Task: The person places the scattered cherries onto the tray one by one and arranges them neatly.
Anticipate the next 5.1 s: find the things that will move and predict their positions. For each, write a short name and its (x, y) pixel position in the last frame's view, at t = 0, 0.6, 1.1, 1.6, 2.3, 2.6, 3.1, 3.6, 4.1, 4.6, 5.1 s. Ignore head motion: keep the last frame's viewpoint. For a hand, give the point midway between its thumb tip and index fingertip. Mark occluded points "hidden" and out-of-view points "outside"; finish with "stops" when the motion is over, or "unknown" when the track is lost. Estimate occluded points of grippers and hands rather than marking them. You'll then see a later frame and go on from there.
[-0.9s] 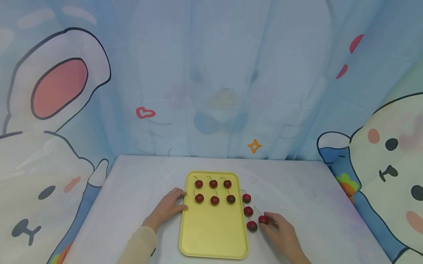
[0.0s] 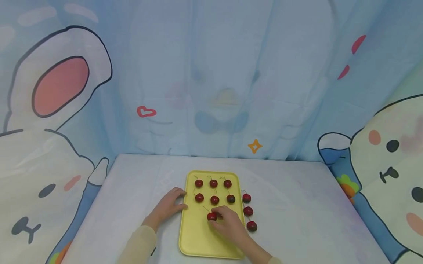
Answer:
red cherry: (211, 216) (201, 218) stops
dark red cherry: (252, 226) (252, 226) (252, 226) (252, 226) (252, 226) (252, 226) (252, 226) (252, 224) (251, 220) (230, 217) (217, 215)
right hand: (223, 214) (212, 214) (209, 212) (228, 211) (269, 220) (267, 224) (261, 222) (261, 220) (260, 216) (240, 213) (227, 212)

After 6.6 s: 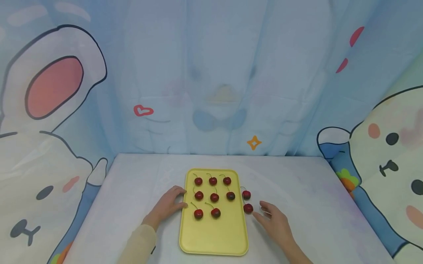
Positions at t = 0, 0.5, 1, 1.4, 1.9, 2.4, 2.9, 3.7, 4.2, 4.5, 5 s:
red cherry: (248, 208) (248, 208) (248, 208) (248, 208) (249, 207) (240, 209) (232, 213) stops
right hand: (267, 205) (264, 203) (260, 203) (259, 204) (259, 204) (250, 206) (242, 209) (241, 210) (244, 207) (255, 200) (262, 198)

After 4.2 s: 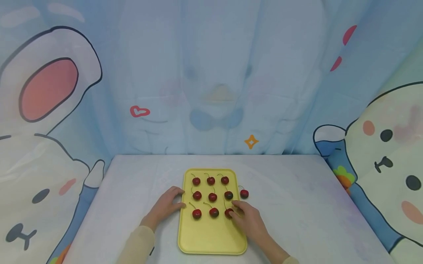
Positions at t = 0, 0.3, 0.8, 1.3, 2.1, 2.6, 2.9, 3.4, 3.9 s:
red cherry: (244, 194) (244, 194) (244, 194) (244, 194) (246, 193) (245, 193) (230, 200) (203, 223) (198, 230)
right hand: (242, 206) (253, 199) (260, 196) (257, 191) (256, 190) (256, 190) (240, 197) (214, 219) (208, 227)

